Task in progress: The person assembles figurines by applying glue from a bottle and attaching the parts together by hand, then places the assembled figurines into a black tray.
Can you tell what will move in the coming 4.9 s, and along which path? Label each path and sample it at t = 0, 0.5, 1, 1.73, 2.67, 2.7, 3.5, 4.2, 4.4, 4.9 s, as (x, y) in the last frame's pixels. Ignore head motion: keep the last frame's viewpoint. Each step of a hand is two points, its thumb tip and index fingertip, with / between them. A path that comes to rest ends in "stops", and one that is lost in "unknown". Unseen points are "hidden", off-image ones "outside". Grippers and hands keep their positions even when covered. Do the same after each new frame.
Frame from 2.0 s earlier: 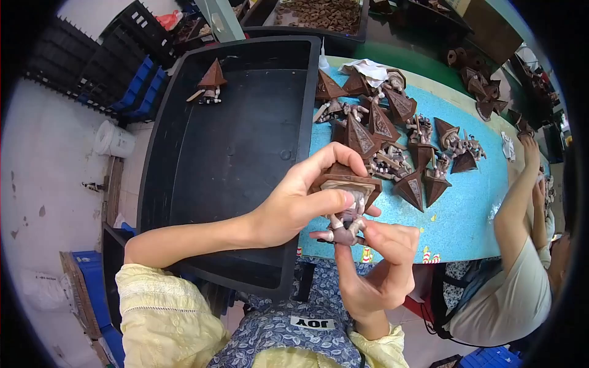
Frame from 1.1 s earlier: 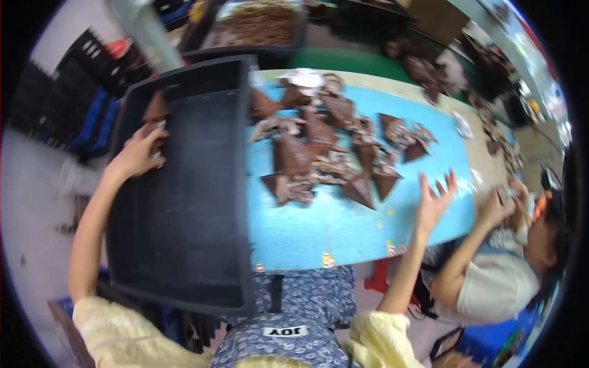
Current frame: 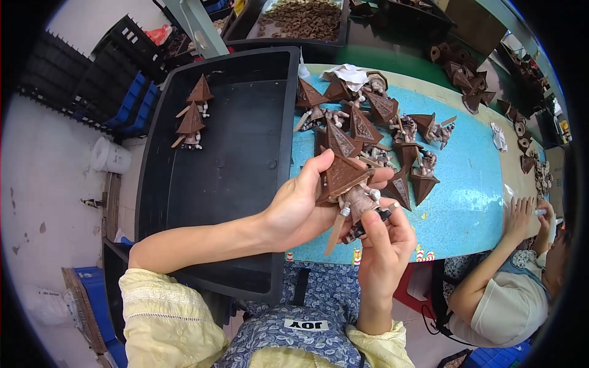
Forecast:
pyramid-headed figurine: (352, 191) (340, 198) (326, 207) (355, 239) (370, 229) (369, 231) (347, 224) (361, 237) stops
white glue bottle: (303, 70) (303, 70) (303, 70) (303, 70) (303, 70) (303, 70) (401, 164) (421, 258) stops
left hand: (328, 146)/(374, 165) (332, 172)/(355, 163) (322, 192)/(336, 183) (351, 216)/(370, 216) (374, 217)/(388, 217) (377, 219)/(391, 219) (342, 211)/(365, 207) (348, 220)/(371, 220) stops
right hand: (367, 215)/(365, 195) (328, 231)/(356, 212) (316, 240)/(345, 214) (365, 223)/(373, 214) (382, 70)/(385, 56) (367, 70)/(369, 55) (415, 179)/(419, 153) (422, 272)/(432, 250) (420, 270)/(430, 250) (420, 267)/(432, 247)

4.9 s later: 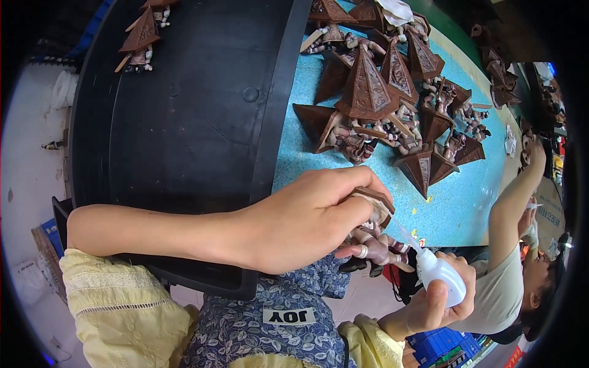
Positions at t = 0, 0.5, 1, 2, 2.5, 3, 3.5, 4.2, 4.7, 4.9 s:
pyramid-headed figurine: (372, 228) (371, 228) (361, 218) (370, 228) (368, 261) (363, 257) (358, 247) (360, 248) (361, 245) (365, 240)
white glue bottle: (439, 277) (439, 275) (482, 189) (452, 50) stops
left hand: (367, 206)/(391, 207) (367, 205)/(390, 208) (364, 202)/(387, 202) (371, 202)/(392, 193) (361, 237)/(389, 228) (348, 236)/(374, 229) (344, 231)/(374, 215) (349, 225)/(375, 213) (350, 221)/(372, 210) (359, 219)/(379, 207)
right hand: (432, 285)/(443, 255) (439, 281)/(444, 252) (491, 195)/(486, 169) (353, 261)/(397, 234) (345, 292)/(387, 268) (372, 247)/(383, 226) (372, 231)/(388, 230) (377, 227)/(394, 215) (371, 219)/(387, 216) (377, 217)/(394, 214)

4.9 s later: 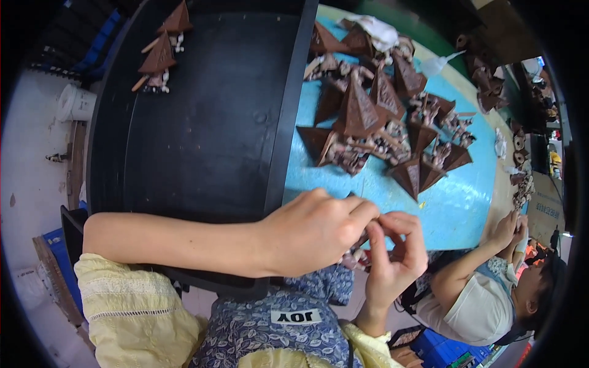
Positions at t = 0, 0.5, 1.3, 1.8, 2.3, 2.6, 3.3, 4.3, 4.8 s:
pyramid-headed figurine: (359, 244) (352, 239) (357, 238) (358, 239) (347, 243) (349, 236) (347, 230) (355, 236) (352, 239)
left hand: (352, 226)/(368, 214) (347, 231)/(357, 213) (347, 222)/(365, 208) (356, 220)/(374, 207) (345, 229)/(358, 219) (349, 215)/(363, 207) (345, 213)/(355, 204) (356, 217)/(365, 208) (346, 216)/(364, 212)
right hand: (368, 224)/(383, 220) (360, 222)/(371, 214) (363, 218)/(376, 212) (366, 220)/(379, 214) (358, 226)/(366, 215) (358, 214)/(366, 206) (351, 212)/(358, 204) (365, 220)/(375, 206) (361, 223)/(371, 213)

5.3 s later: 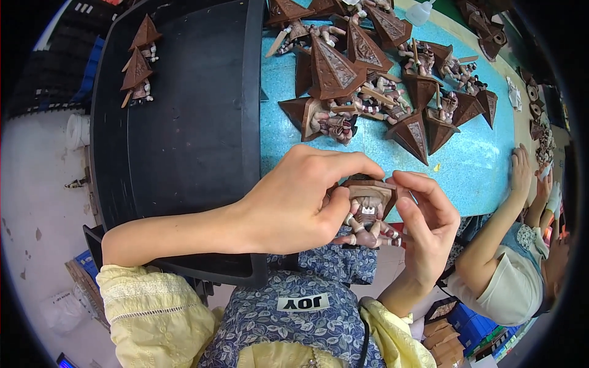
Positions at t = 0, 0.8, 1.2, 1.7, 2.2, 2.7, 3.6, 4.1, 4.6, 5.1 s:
pyramid-headed figurine: (368, 210) (139, 132) (140, 123) (156, 132) (160, 104) (128, 118) stops
pyramid-headed figurine: (486, 102) (486, 102) (486, 102) (486, 102) (486, 102) (473, 94) (330, 107) (324, 72) (377, 70) (358, 92)
pyramid-headed figurine: (467, 106) (467, 106) (467, 106) (467, 106) (467, 106) (467, 106) (454, 108) (404, 108) stops
left hand: (343, 189)/(380, 173) (131, 136)/(138, 121) (145, 124)/(131, 99) (134, 141)/(145, 108) (168, 115)/(149, 86) (154, 132)/(143, 74) (307, 42)/(335, 61) (285, 17)/(351, 47) (346, 21)/(387, 54) (324, 42)/(363, 76)
right hand: (396, 203)/(398, 175) (426, 178)/(407, 164) (426, 173)/(412, 166) (416, 172)/(404, 168) (433, 182)/(424, 179) (471, 81)/(476, 84) (457, 85)/(468, 81) (406, 109)/(413, 94) (408, 110)/(391, 106) (352, 158)/(376, 128)

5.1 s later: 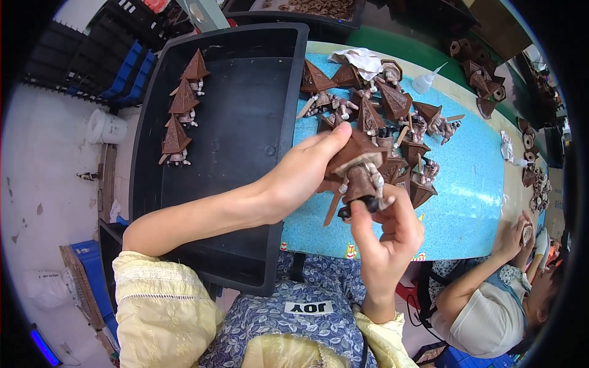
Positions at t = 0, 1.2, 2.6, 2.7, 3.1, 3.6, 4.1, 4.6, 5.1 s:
pyramid-headed figurine: (357, 167) (185, 170) (170, 179) stops
pyramid-headed figurine: (394, 169) (394, 169) (377, 149) (371, 148) (373, 170) (365, 173) (361, 175) (350, 191) (343, 203)
left hand: (342, 124)/(366, 147) (203, 195)/(197, 170) (363, 105)/(395, 131) (362, 110)/(395, 135) (367, 121)/(393, 145) (350, 128)/(392, 130) (353, 121)/(386, 135) (350, 187)/(362, 158) (338, 192)/(354, 169)
right hand: (349, 207)/(368, 188) (380, 218)/(395, 201) (370, 188)/(444, 156) (372, 188)/(440, 155) (370, 209)/(379, 202) (380, 210)/(377, 187) (364, 214)/(391, 190) (339, 226)/(391, 218) (334, 237)/(385, 224)

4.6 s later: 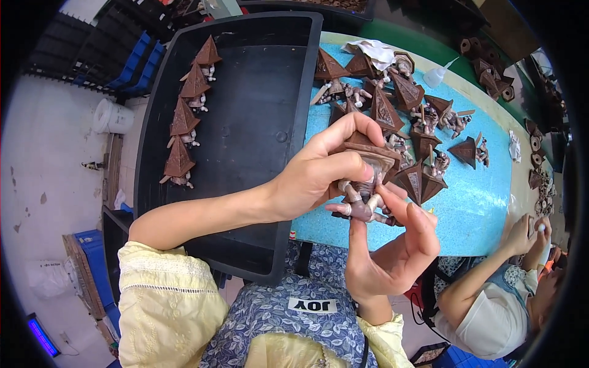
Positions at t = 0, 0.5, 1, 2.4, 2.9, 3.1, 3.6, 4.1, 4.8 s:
pyramid-headed figurine: (365, 175) (359, 187) (348, 168) (352, 163) (354, 169) (354, 170) (354, 172) (352, 172) (336, 155)
white glue bottle: (434, 77) (434, 77) (434, 77) (452, 243) (449, 243) (451, 245) (453, 248) (452, 246) (472, 99)
left hand: (366, 170)/(377, 143) (354, 175)/(369, 153) (339, 156)/(352, 129) (322, 168)/(357, 123) (328, 175)/(359, 127) (330, 175)/(359, 129) (331, 178)/(360, 131) (328, 180)/(358, 130) (317, 135)/(338, 114)
right hand: (352, 213)/(408, 202) (347, 224)/(403, 208) (376, 199)/(434, 164) (447, 263)/(449, 226) (445, 258)/(448, 226) (450, 259)/(455, 226) (451, 262)/(459, 231) (450, 259)/(460, 227) (474, 101)/(475, 86)

